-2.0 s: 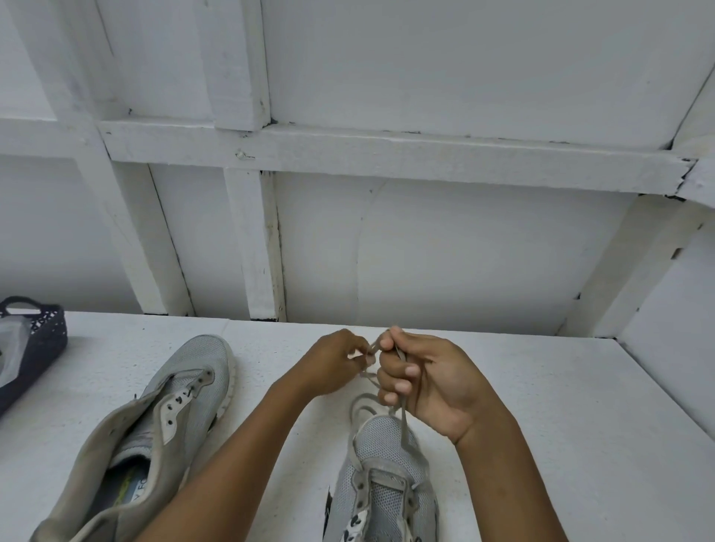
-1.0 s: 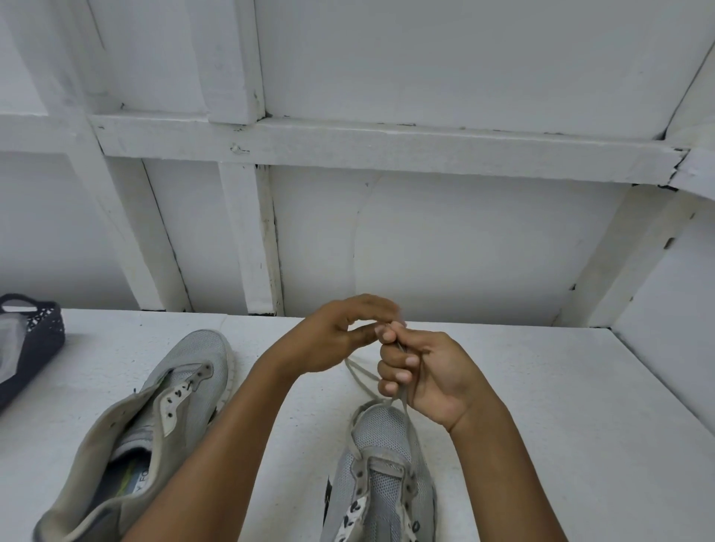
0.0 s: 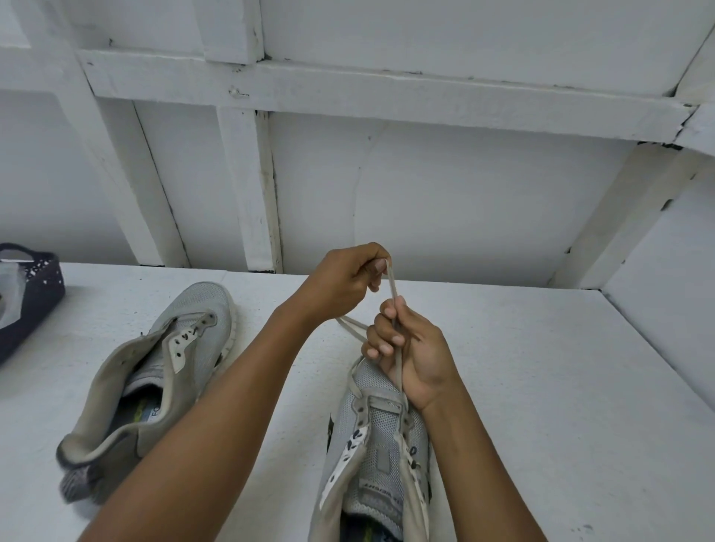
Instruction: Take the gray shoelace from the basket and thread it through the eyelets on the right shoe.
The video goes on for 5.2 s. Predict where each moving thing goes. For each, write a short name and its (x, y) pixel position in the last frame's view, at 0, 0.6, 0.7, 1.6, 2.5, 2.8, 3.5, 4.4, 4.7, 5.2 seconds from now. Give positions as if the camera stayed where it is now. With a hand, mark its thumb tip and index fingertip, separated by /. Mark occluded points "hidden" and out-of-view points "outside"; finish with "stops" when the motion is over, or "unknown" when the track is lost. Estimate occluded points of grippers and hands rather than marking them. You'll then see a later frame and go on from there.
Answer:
gray shoelace: (395, 302) (390, 288) (390, 289) (384, 310) (388, 310) (387, 299) (384, 303) (384, 309) (378, 312) (372, 323)
left hand: (377, 259)/(384, 272) (371, 233)/(383, 243) (369, 225)/(381, 236) (382, 283)/(374, 318) (389, 281)/(385, 299) (385, 263)/(385, 280) (395, 262)/(395, 293) (340, 359)/(345, 354) (376, 282)/(365, 325) (393, 305)/(365, 333)
right hand: (394, 296)/(386, 315) (382, 309)/(371, 326) (385, 307)/(372, 326) (382, 309)/(376, 328) (377, 313)/(357, 323) (381, 306)/(358, 309) (377, 309)/(361, 318) (385, 300)/(370, 304) (370, 305)/(356, 316) (362, 314)/(349, 325)

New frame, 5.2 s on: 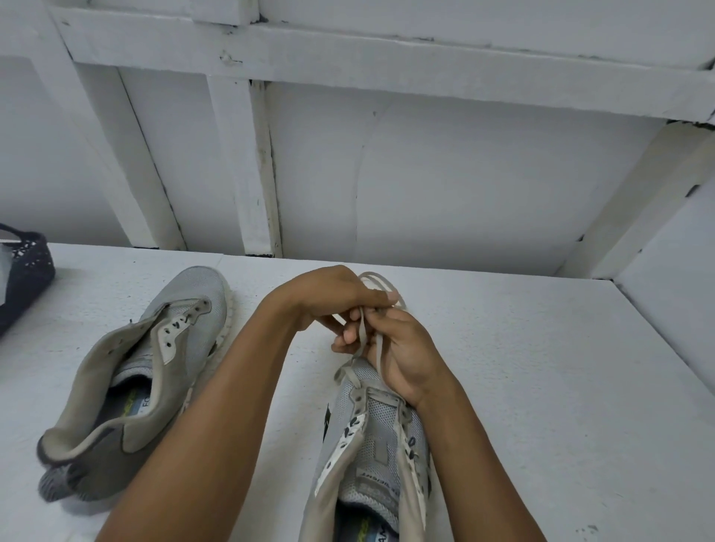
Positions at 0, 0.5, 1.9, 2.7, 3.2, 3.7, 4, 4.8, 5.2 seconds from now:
gray shoelace: (373, 313) (386, 303) (379, 279) (390, 308) (381, 292) (366, 296) (371, 310) (378, 315) (387, 288)
left hand: (397, 295)/(366, 323) (397, 275)/(377, 304) (384, 216)/(385, 240) (395, 284)/(365, 321) (389, 255)/(393, 264) (333, 210)/(346, 224) (317, 242)/(318, 257) (374, 321)/(379, 318) (367, 281)/(380, 272)
right hand: (363, 304)/(349, 316) (372, 298)/(361, 312) (375, 296)/(350, 314) (374, 300)/(364, 316) (368, 301)/(352, 318) (406, 282)/(385, 288) (454, 298)/(443, 304) (381, 319)/(384, 318) (404, 299)/(407, 293)

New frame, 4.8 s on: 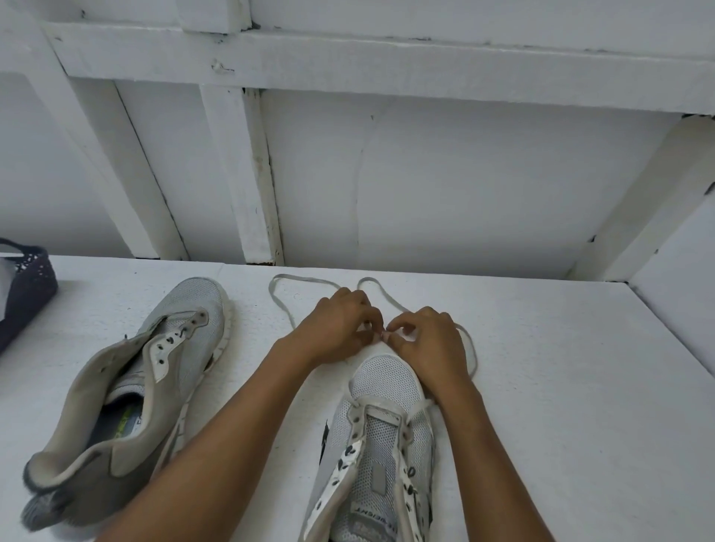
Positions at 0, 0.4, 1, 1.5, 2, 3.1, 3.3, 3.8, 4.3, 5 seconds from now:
gray shoelace: (380, 324) (387, 296) (403, 308) (396, 311) (388, 317) (387, 295) (393, 322) (376, 328) (382, 304) (383, 295)
left hand: (376, 330)/(380, 327) (366, 290)/(379, 281) (401, 280)/(413, 279) (401, 288)/(409, 291) (392, 281)/(404, 288) (357, 191)/(361, 206) (367, 253)/(362, 282) (399, 263)/(391, 303) (375, 230)/(377, 268) (362, 229)/(369, 253)
right hand: (383, 328)/(386, 327) (406, 308)/(408, 302) (412, 267)/(407, 263) (409, 263)/(408, 255) (399, 271)/(379, 280) (391, 270)/(381, 295) (401, 273)/(389, 292) (383, 284)/(373, 303) stops

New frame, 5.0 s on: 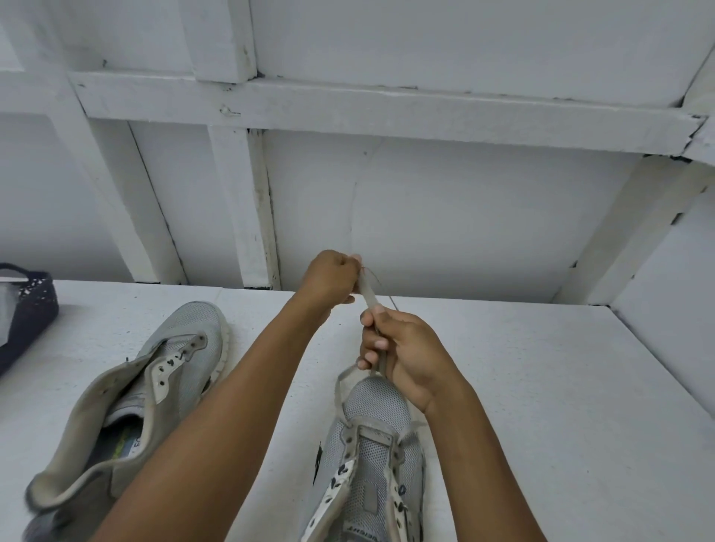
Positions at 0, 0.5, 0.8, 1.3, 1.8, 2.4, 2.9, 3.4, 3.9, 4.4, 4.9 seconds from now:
gray shoelace: (375, 318) (383, 344) (380, 318) (380, 332) (385, 349) (372, 314) (373, 354) (373, 355) (375, 356) (359, 349) (368, 334)
gray sneaker: (366, 494) (366, 494) (366, 494) (366, 494) (366, 494) (350, 491) (349, 495) (350, 493) (352, 493) (358, 493) (356, 504)
left hand: (356, 256)/(363, 278) (372, 296)/(367, 347) (384, 273)/(387, 290) (380, 259)/(381, 294) (375, 276)/(369, 329) (376, 256)/(379, 276) (363, 338)/(366, 352) (344, 386)/(352, 393) (356, 394)/(360, 380) (356, 396)/(363, 380) (347, 329)/(359, 364)
right hand: (371, 306)/(362, 324) (378, 304)/(369, 320) (376, 301)/(364, 323) (375, 297)/(365, 318) (380, 295)/(370, 318) (366, 309)/(357, 329) (366, 305)/(359, 327) (368, 302)/(363, 326) (371, 300)/(366, 322) (356, 287)/(349, 309) (380, 302)/(353, 316)

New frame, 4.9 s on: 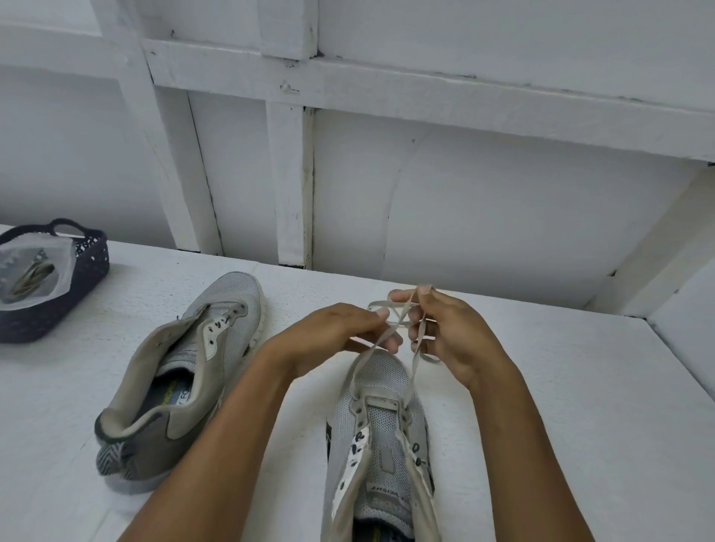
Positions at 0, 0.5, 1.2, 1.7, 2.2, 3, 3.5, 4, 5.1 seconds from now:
gray shoelace: (404, 318) (409, 311) (414, 304) (440, 311) (397, 317) (399, 369) (404, 382) (407, 412) (437, 415)
gray sneaker: (381, 475) (381, 475) (381, 475) (381, 475) (381, 475) (381, 475) (381, 475) (385, 501) (383, 520)
left hand: (385, 311)/(393, 346) (315, 246)/(314, 262) (380, 294)/(379, 279) (369, 281)/(358, 283) (385, 312)/(386, 319) (366, 363)/(374, 365) (391, 382)/(384, 388) (391, 404)/(390, 404) (390, 411)/(378, 377)
right hand: (418, 288)/(390, 300) (488, 315)/(486, 327) (433, 313)/(440, 305) (470, 334)/(481, 330) (420, 332)/(408, 336) (416, 374)/(421, 380) (416, 373)/(427, 381) (422, 424)/(414, 433) (430, 431)/(444, 449)

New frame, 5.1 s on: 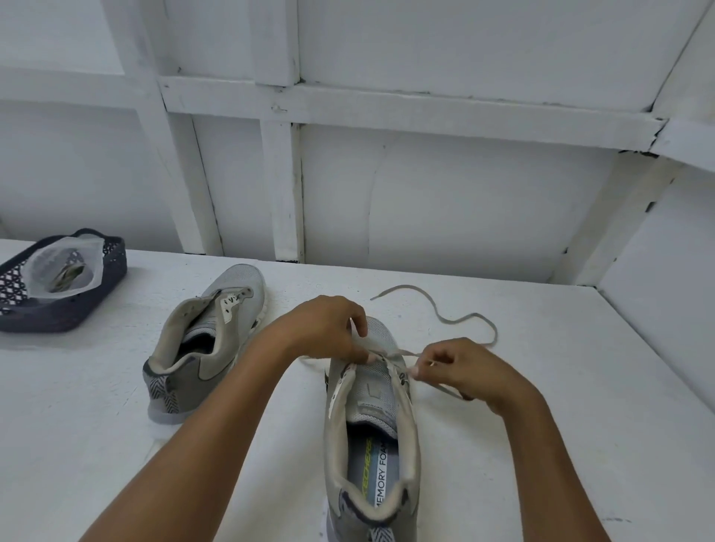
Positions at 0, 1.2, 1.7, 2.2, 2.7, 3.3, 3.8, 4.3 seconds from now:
gray shoelace: (413, 355) (426, 355) (444, 383) (436, 380) (437, 390) stops
left hand: (375, 355)/(365, 333) (346, 362)/(352, 332) (345, 364)/(350, 333) (367, 347)/(369, 346) (370, 344)/(369, 343) (371, 353)/(382, 351) (369, 353)/(384, 345) (368, 351)/(379, 346)
right hand: (408, 368)/(420, 381) (418, 326)/(420, 345) (434, 384)/(425, 369) (401, 349)/(408, 361) (397, 372)/(397, 372) (391, 353)/(402, 365) (388, 357)/(393, 371) (398, 368)/(401, 365)

